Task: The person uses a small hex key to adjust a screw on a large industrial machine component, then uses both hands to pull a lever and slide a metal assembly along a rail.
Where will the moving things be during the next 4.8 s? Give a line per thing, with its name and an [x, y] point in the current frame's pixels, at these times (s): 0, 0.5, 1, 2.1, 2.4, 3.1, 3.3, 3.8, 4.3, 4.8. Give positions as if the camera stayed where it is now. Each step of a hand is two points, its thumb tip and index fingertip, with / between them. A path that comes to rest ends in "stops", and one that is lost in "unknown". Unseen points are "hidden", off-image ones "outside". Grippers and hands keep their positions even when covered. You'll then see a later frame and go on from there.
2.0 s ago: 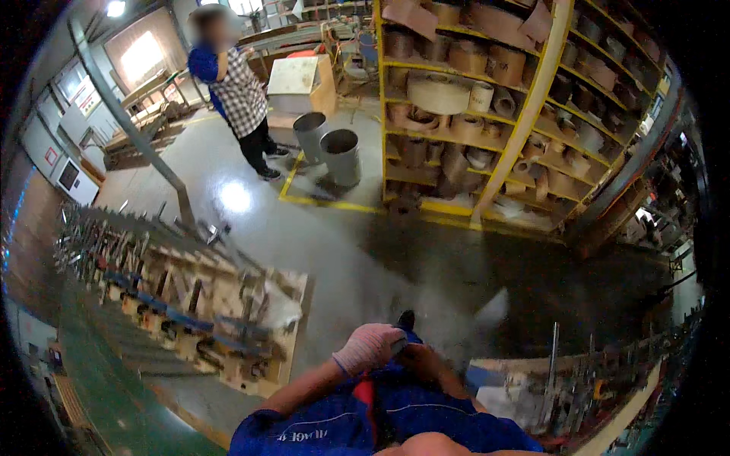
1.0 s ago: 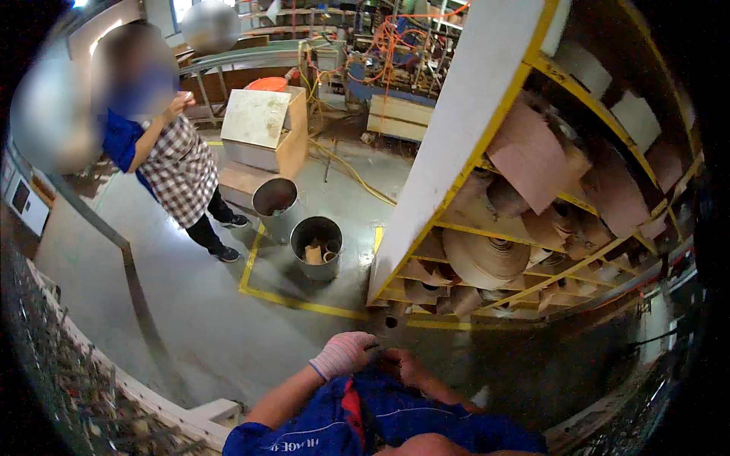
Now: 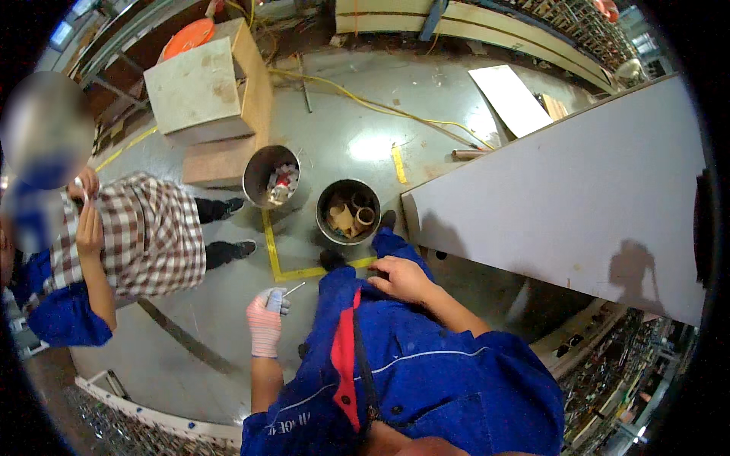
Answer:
long silver hex key: [293, 290] [294, 250] [295, 165] [382, 29] [431, 10] outside outside outside outside outside
left hand: [278, 291]/[283, 291] [277, 249]/[282, 251] [279, 159]/[283, 162] [372, 17]/[372, 24] outside/[427, 3] outside outside outside outside outside
right hand: [371, 283]/[370, 267] [339, 226]/[338, 215] [418, 131]/[422, 137] [398, 24]/[392, 22] [439, 11]/[433, 9] outside outside outside stops

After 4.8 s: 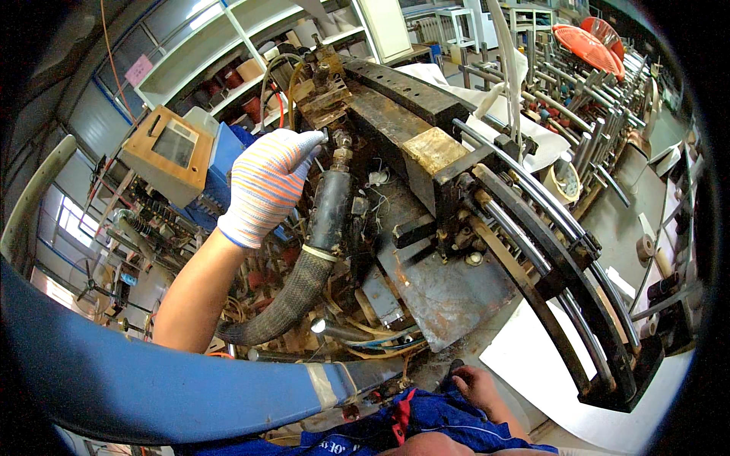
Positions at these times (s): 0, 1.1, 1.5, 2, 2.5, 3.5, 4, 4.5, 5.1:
long silver hex key: [323, 135] hidden hidden [466, 296] [445, 308] hidden hidden hidden hidden
left hand: [310, 155]/[322, 138] [131, 265]/[131, 251] outside/[300, 440] [457, 323]/[461, 293] [468, 395]/[465, 364] outside outside outside outside
right hand: [456, 379]/[457, 373] [463, 368]/[463, 357] [447, 368]/[445, 358] [461, 372]/[458, 361] [457, 395]/[453, 384] outside unknown

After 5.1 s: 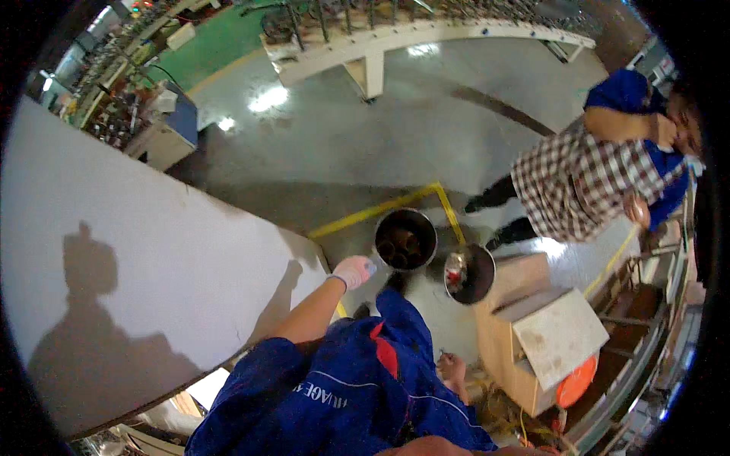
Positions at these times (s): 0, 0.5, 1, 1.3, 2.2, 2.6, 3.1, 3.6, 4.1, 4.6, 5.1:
left hand: [367, 269]/[364, 267] [302, 216]/[297, 220] [278, 192]/[276, 205] [255, 185]/[252, 198] [200, 163]/[199, 167] [164, 44]/[171, 43] [142, 32]/[149, 29] [142, 34]/[145, 34] [141, 74]/[141, 77] [139, 68]/[139, 71] [123, 49]/[123, 50]
right hand: [444, 355]/[442, 355] [485, 271]/[482, 273] [424, 152]/[429, 152] [347, 76]/[351, 76] [216, 19]/[218, 17] [211, 28]/[216, 26] [185, 20]/[186, 19] [214, 35]/[216, 35] [182, 41]/[185, 42] [165, 41]/[166, 41] [168, 39]/[170, 39]

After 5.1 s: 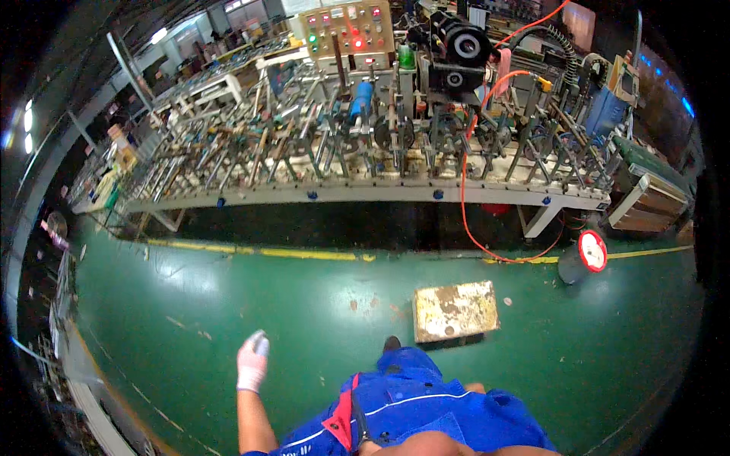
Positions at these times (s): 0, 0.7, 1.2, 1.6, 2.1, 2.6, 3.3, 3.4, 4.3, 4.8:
small silver hex key: hidden hidden hidden hidden hidden hidden [422, 56] [413, 55] [427, 136] [481, 356]
left hand: [266, 335]/[262, 327] [316, 151]/[314, 139] [325, 119]/[319, 107] [320, 126]/[314, 116] [321, 116]/[317, 107] [316, 125]/[312, 116] [328, 118]/[324, 109] [327, 118]/[324, 109] [416, 125]/[425, 139] [501, 330]/[483, 341]
right hand: [465, 392]/[468, 390] [407, 95]/[409, 95] [432, 79]/[432, 81] [427, 79]/[428, 79] [418, 78]/[419, 75] [422, 77]/[424, 77] [427, 53]/[425, 55] [421, 52]/[420, 55] [432, 146]/[437, 143] [483, 369]/[491, 365]

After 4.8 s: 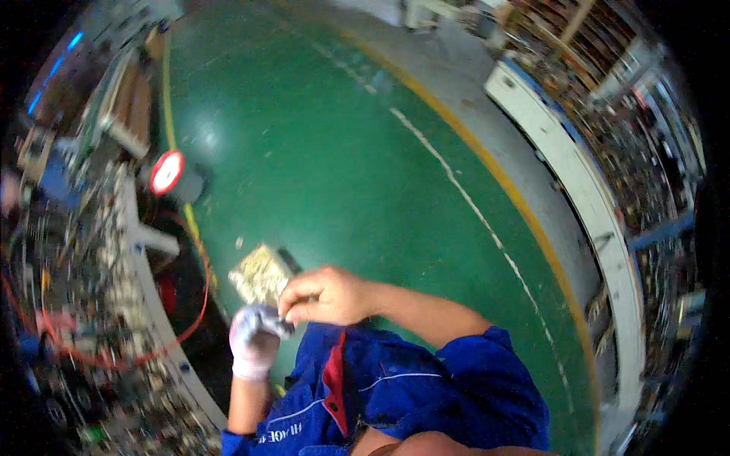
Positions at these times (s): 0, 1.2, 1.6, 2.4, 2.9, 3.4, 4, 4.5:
small silver hex key: [283, 323] [467, 51] [484, 28] [500, 5] [512, 8] [519, 11] hidden hidden
left hand: [249, 316]/[270, 322] [376, 78]/[371, 80] [385, 85]/[379, 90] [467, 5]/[467, 5] outside outside [501, 7]/[500, 8] [490, 0]/[487, 0]
right hand: [292, 317]/[283, 310] [472, 54]/[472, 57] [484, 14]/[481, 15] [499, 5]/[500, 6] [513, 13]/[514, 14] [520, 11]/[520, 12] [512, 10]/[513, 12] [516, 34]/[516, 35]

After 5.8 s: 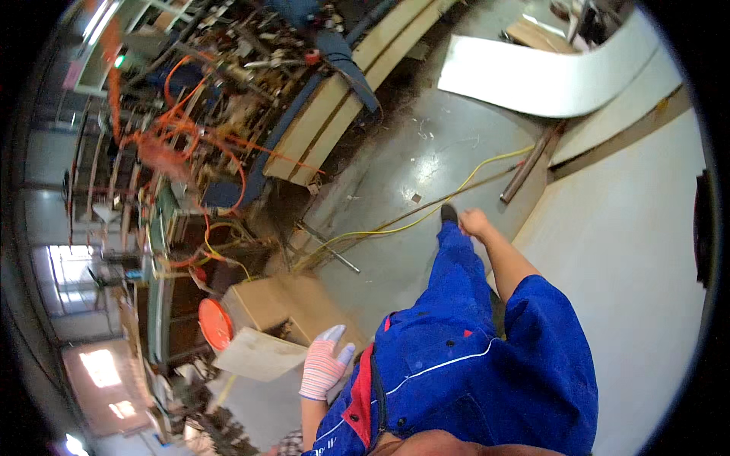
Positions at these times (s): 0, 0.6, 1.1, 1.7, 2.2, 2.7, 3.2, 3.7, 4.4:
small silver hex key: hidden [375, 97] hidden hidden outside outside hidden hidden outside
left hand: [354, 347]/[343, 328] [376, 106]/[373, 96] [210, 24]/[208, 25] outside outside outside outside outside outside
right hand: [459, 216]/[461, 226] [378, 90]/[385, 107] outside outside outside outside outside outside outside

